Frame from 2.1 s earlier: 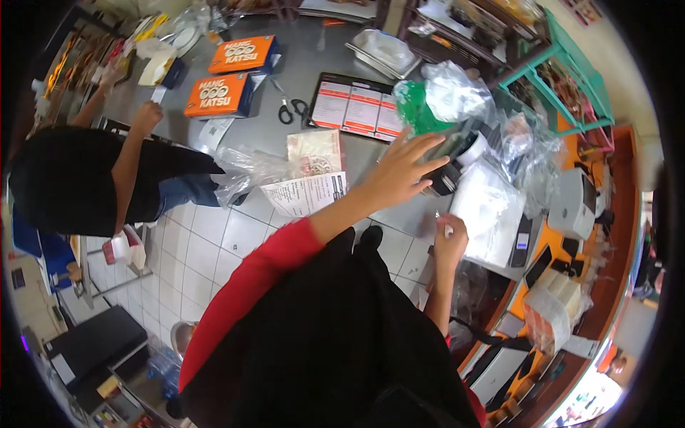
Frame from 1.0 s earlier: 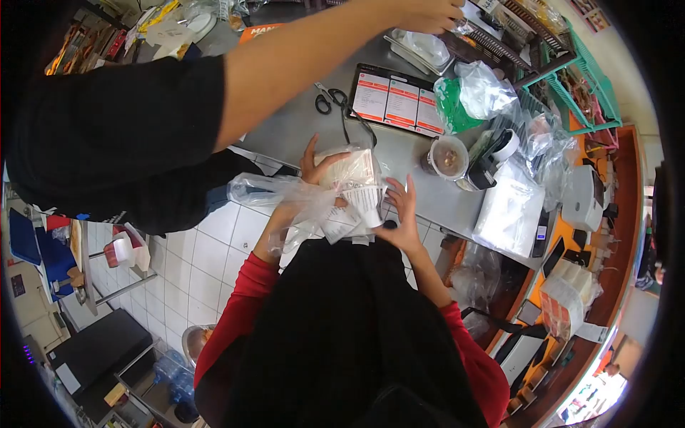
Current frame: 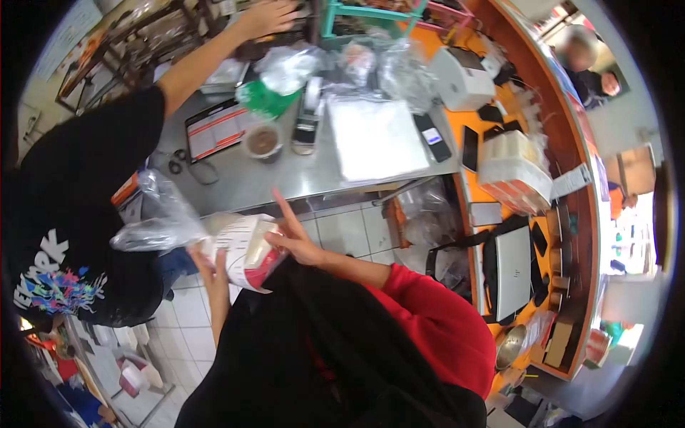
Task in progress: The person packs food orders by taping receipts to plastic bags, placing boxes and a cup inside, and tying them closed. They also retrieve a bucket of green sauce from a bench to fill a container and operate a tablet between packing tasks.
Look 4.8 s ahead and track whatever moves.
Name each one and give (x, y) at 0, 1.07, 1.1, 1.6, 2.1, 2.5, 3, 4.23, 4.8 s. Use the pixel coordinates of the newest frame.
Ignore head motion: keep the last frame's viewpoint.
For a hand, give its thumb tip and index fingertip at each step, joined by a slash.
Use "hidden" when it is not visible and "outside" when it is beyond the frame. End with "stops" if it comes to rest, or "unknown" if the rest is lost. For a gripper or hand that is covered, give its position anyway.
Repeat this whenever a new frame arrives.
bagged red food box with receipt: (244, 248) (208, 361) (206, 356) (379, 389) (414, 406) (376, 408) (407, 358) (381, 72) (380, 74)
left hand: (222, 252)/(197, 241) (256, 423)/outside (249, 409)/outside (397, 419)/outside outside (404, 427)/outside (405, 405)/outside (374, 137)/(365, 109) (376, 127)/(366, 116)
right hand: (267, 239)/(272, 196) (545, 395)/(581, 366) (525, 407)/(569, 379) (484, 375)/(541, 319) (486, 412)/(566, 389) (486, 427)/(467, 414) (503, 288)/(468, 281) (385, 89)/(395, 87) (369, 118)/(371, 117)

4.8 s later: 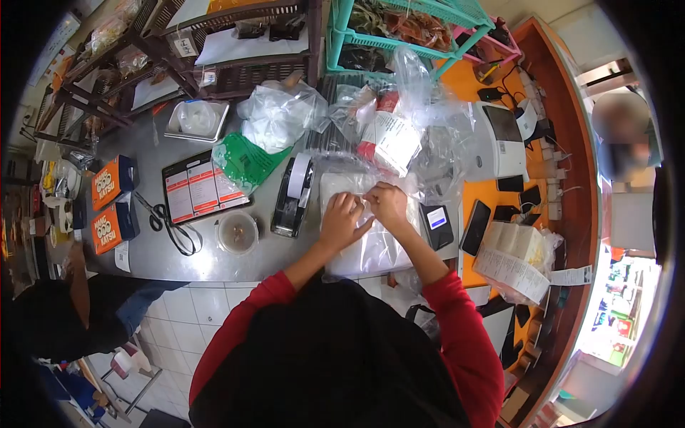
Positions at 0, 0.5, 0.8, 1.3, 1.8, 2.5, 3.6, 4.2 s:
clear plastic bag: (369, 219) (445, 174) (441, 286) (385, 340) (378, 388) (240, 348) (151, 304) (169, 412)
lidded plastic cup of tea: (237, 232) (237, 232) (237, 232) (237, 232) (237, 232) (237, 232) (179, 288) hidden
left hand: (372, 222)/(363, 207) (393, 232)/(366, 185) (388, 253)/(386, 227) (378, 345)/(377, 340) (320, 413)/(313, 416) (201, 348)/(181, 353) (117, 322)/(124, 322) (221, 382)/(221, 374)
right hand: (367, 199)/(371, 198) (505, 221)/(509, 222) (505, 299)/(504, 299) (426, 322)/(444, 310) (448, 337)/(459, 338) (295, 336)/(291, 326) (214, 302)/(179, 265) (170, 411)/(166, 409)

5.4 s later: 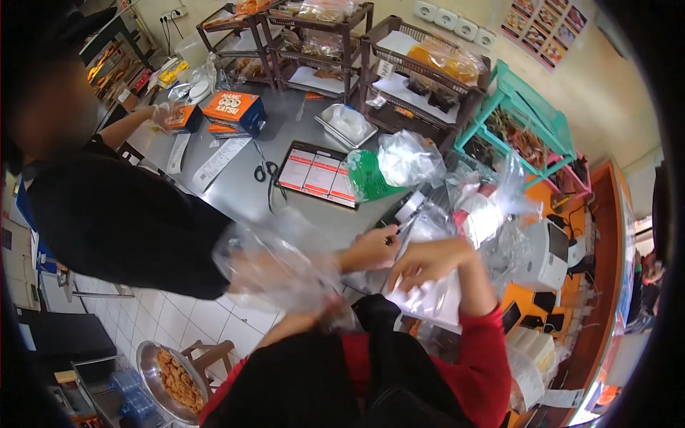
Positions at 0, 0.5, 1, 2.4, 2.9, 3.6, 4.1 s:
clear plastic bag: (280, 270) (283, 285) (336, 309) (318, 294) (377, 273) (378, 281) (392, 307)
thin white twist tie: hidden hidden (440, 275) (374, 295) (424, 290) (430, 294) (427, 302)
left hand: (346, 269)/(346, 266) (360, 223)/(368, 230) (390, 281)/(393, 266) (368, 297)/(368, 297) (417, 291)/(418, 282) (421, 296)/(423, 287) (427, 301)/(427, 294)
right hand: (393, 275)/(386, 278) (344, 118)/(345, 115) (429, 272)/(435, 272) (372, 325)/(373, 324) (433, 297)/(435, 296) (435, 298)/(436, 296) (436, 304)/(440, 299)

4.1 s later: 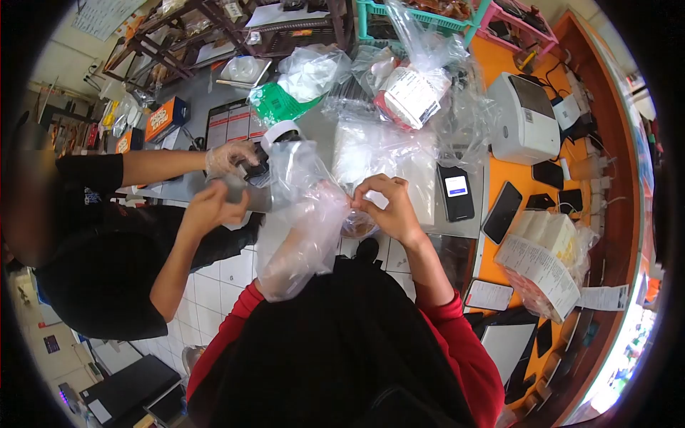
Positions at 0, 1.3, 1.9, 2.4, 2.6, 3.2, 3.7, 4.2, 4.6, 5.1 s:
bagged red food box with receipt: (411, 96) (407, 82) (532, 203) (584, 307) (580, 316) (565, 307) (568, 394) hidden hidden hidden
clear plastic bag: (305, 219) (350, 70) (431, 192) (642, 259) (633, 273) (621, 275) (590, 370) hidden hidden hidden
lidded plastic cup of tea: (359, 221) (353, 159) (521, 207) (617, 252) (612, 266) (597, 277) (576, 377) hidden hidden hidden
left hand: (348, 201)/(352, 194) (354, 120)/(356, 126) (396, 231)/(429, 188) (577, 296)/(594, 213) (587, 296)/(600, 238) (580, 297)/(589, 253) (505, 278)/(514, 265) (419, 287)/(425, 284) (309, 253)/(315, 248) (255, 193)/(227, 167)
right hand: (363, 202)/(361, 193) (441, 62)/(442, 60) (443, 215)/(452, 195) (650, 266)/(641, 265) (642, 278)/(635, 271) (624, 282)/(619, 275) (607, 380)/(607, 373) (564, 322)/(569, 322) (562, 271)/(572, 270) (290, 175)/(305, 159)

